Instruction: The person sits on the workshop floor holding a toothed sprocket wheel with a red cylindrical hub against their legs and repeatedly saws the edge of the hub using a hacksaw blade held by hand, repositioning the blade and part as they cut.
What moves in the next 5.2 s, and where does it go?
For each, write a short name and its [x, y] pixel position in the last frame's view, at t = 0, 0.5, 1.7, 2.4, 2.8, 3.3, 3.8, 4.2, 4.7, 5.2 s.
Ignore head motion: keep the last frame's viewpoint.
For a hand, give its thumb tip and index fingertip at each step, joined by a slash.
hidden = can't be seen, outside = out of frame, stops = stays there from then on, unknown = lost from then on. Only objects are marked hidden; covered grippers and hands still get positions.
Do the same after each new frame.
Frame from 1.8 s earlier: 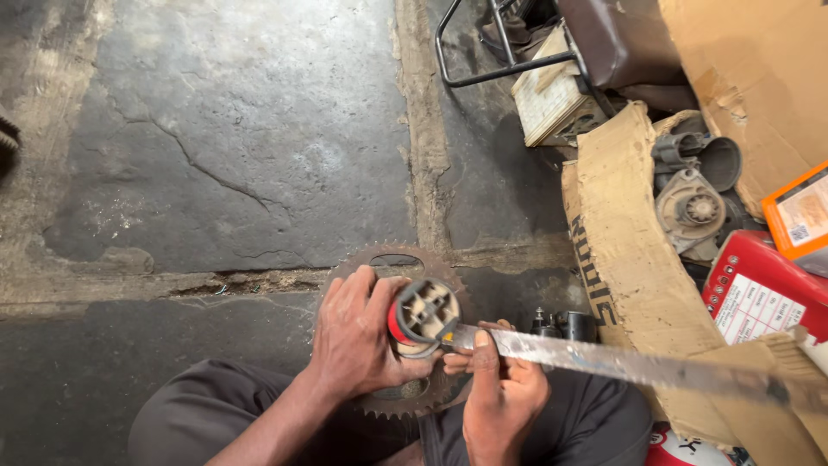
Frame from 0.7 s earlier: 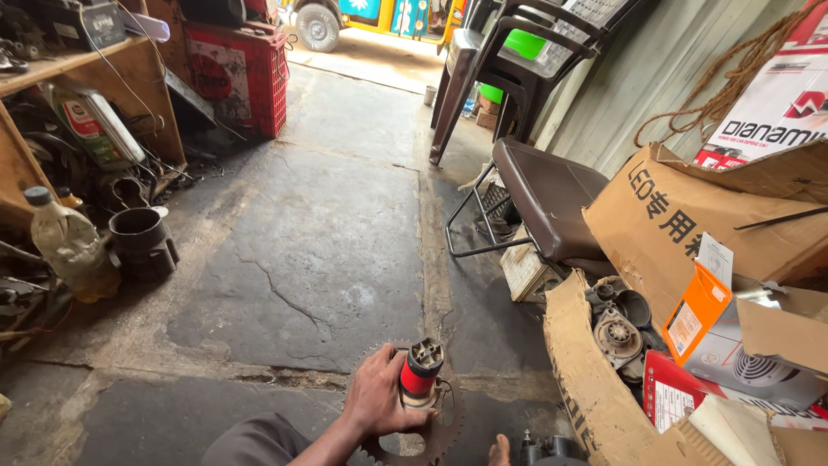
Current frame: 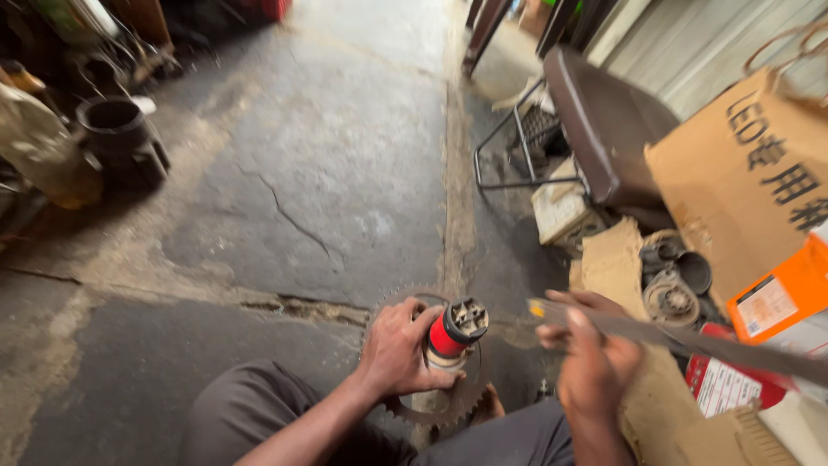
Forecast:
hacksaw blade: [686, 340] [636, 347] [607, 406] [606, 408] [606, 408] [609, 410] [605, 404] [603, 413] [583, 411] [610, 436]
toothed sprocket with red cylindrical hub: [440, 349] [438, 361] [443, 361] [442, 362] [441, 360] [441, 361] [440, 362] [440, 363] [439, 361] [432, 365]
left hand: [459, 378]/[443, 310] [452, 408]/[447, 322] [461, 399]/[448, 325] [458, 401]/[447, 325] [458, 401]/[447, 326] [457, 400]/[446, 325] [455, 403]/[446, 325] [457, 401]/[447, 324] [460, 406]/[446, 323] [453, 409]/[443, 325]
right hand: [577, 316]/[578, 295] [542, 348]/[536, 334] [513, 395]/[505, 388] [512, 395]/[506, 387] [510, 397]/[501, 390] [510, 398]/[502, 391] [513, 391]/[503, 386] [509, 392]/[500, 387] [505, 405]/[498, 397] [523, 407]/[524, 377]

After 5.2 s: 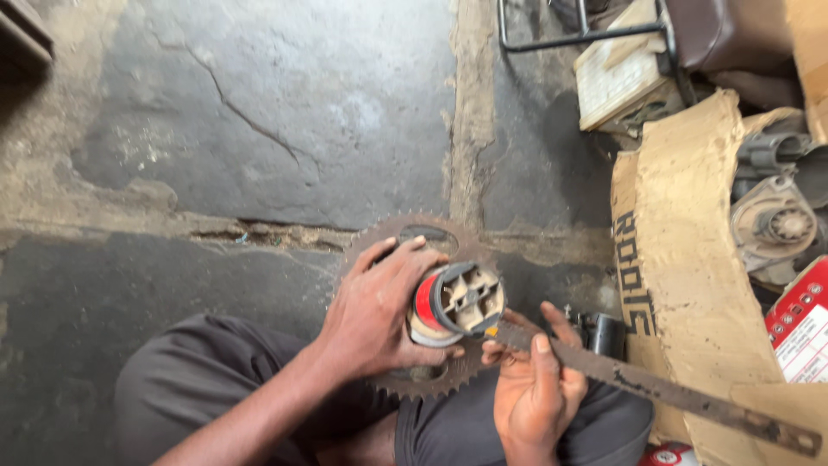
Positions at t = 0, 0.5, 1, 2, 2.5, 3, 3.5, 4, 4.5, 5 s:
hacksaw blade: [651, 386] [655, 406] [668, 374] [623, 395] [605, 391] [609, 406] [609, 390] [625, 384] [690, 323] [658, 314]
toothed sprocket with red cylindrical hub: [427, 304] [431, 300] [440, 299] [437, 303] [435, 308] [435, 305] [441, 296] [444, 294] [428, 302] [423, 303]
right hand: [541, 344]/[545, 307] [510, 348]/[523, 321] [535, 322]/[534, 313] [519, 324]/[512, 338] [542, 338]/[525, 340] [537, 342]/[533, 317] [590, 337]/[595, 268] [609, 315]/[599, 255] [510, 293]/[496, 293] [486, 305]/[486, 294]

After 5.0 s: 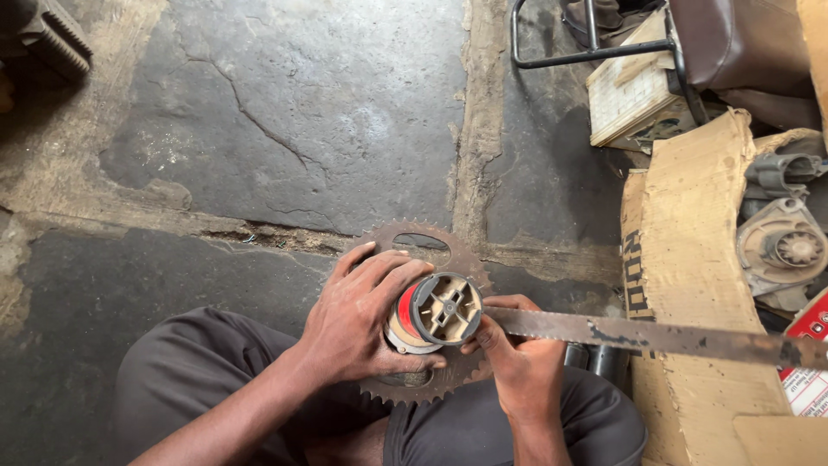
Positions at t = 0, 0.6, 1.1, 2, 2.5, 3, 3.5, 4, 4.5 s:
hacksaw blade: [647, 337] [652, 381] [664, 385] [602, 426] [595, 409] [558, 415] [595, 412] [598, 414] [603, 418]
left hand: [442, 369]/[424, 263] [403, 368]/[443, 274] [425, 375]/[451, 272] [421, 381]/[447, 274] [417, 375]/[448, 279] [417, 372]/[446, 284] [418, 370]/[447, 282] [418, 380]/[448, 279] [423, 382]/[450, 280]
right hand: [475, 317]/[478, 306] [480, 325]/[484, 319] [480, 323]/[484, 323] [491, 341]/[483, 341] [519, 347]/[505, 363] [502, 369]/[486, 368] [491, 346]/[480, 340] [489, 347]/[483, 336] [492, 350]/[480, 351]

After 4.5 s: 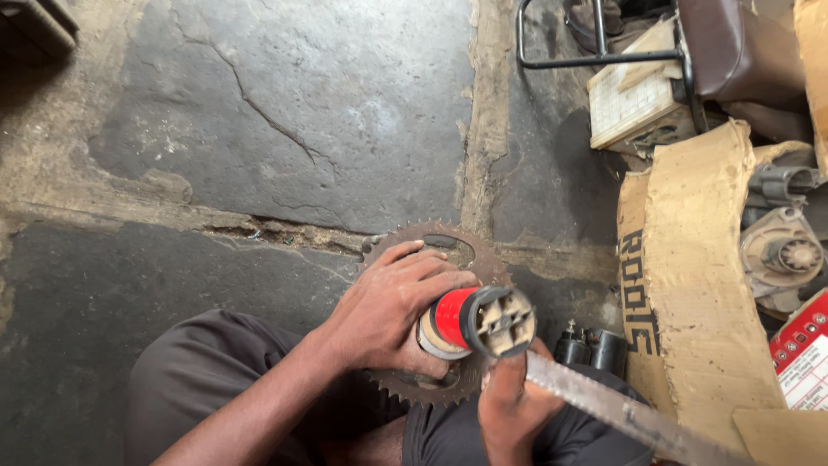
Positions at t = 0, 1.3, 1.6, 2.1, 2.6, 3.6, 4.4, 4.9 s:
hacksaw blade: [615, 410] [561, 420] [598, 411] [605, 423] [615, 417] [637, 420] [642, 421] [652, 442]
right hand: [505, 347]/[493, 348] [500, 369]/[486, 360] [511, 350]/[506, 344] [514, 353]/[508, 338] [510, 346]/[503, 345] [516, 345]/[505, 359] [506, 346]/[495, 351] [494, 347]/[488, 341]

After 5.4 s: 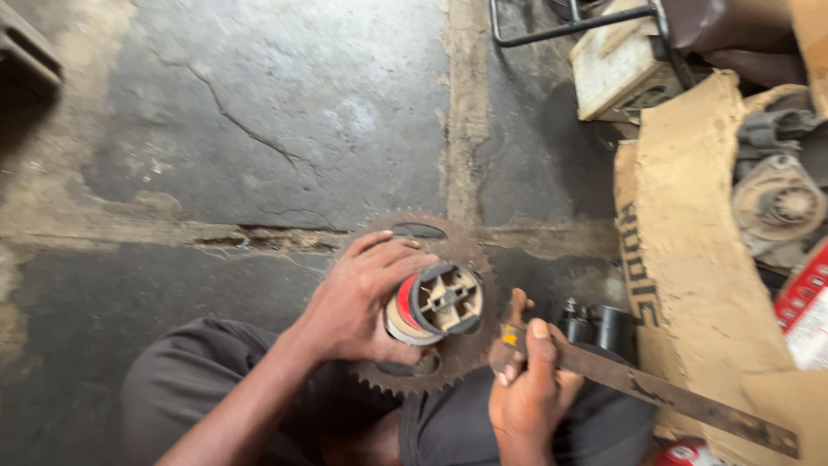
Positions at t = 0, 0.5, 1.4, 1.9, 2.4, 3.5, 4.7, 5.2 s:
hacksaw blade: [647, 386] [615, 395] [622, 398] [631, 384] [667, 358] [663, 381] [646, 415] [661, 411]
toothed sprocket with red cylindrical hub: [409, 304] [408, 309] [424, 308] [426, 307] [419, 306] [426, 307] [420, 307] [416, 307]
left hand: [422, 353]/[435, 260] [426, 363]/[441, 265] [431, 360]/[448, 265] [447, 361]/[440, 255] [440, 356]/[439, 256] [442, 365]/[440, 255] [439, 364]/[436, 257] [434, 363]/[432, 255]
right hand: [540, 328]/[523, 333] [505, 339]/[489, 332] [484, 329]/[480, 321] [492, 320]/[487, 316] [484, 306]/[483, 304] [511, 317]/[497, 314] [478, 322]/[476, 306] [482, 314]/[479, 320]

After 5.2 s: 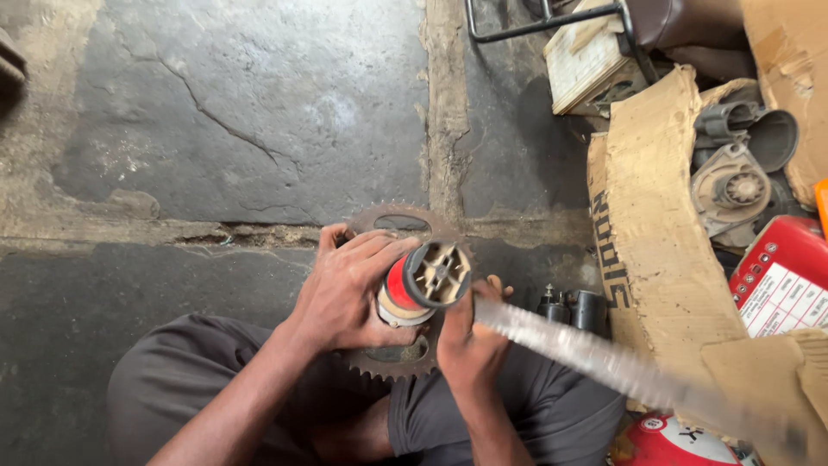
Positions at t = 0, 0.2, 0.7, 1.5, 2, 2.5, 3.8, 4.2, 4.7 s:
hacksaw blade: [621, 373] [625, 359] [618, 369] [609, 355] [618, 332] [631, 314] [632, 327] [627, 329] [623, 317]
left hand: [417, 342]/[413, 240] [423, 341]/[413, 234] [419, 340]/[414, 241] [418, 350]/[418, 249] [422, 348]/[419, 245] [423, 346]/[418, 245] [426, 351]/[424, 251] stops
right hand: [461, 295]/[457, 301] [456, 304]/[451, 308] [499, 299]/[489, 284] [462, 313]/[459, 294] [465, 298]/[458, 304] [470, 294]/[462, 299] [481, 309]/[466, 295] [475, 318]/[468, 294] [477, 307]/[469, 300]

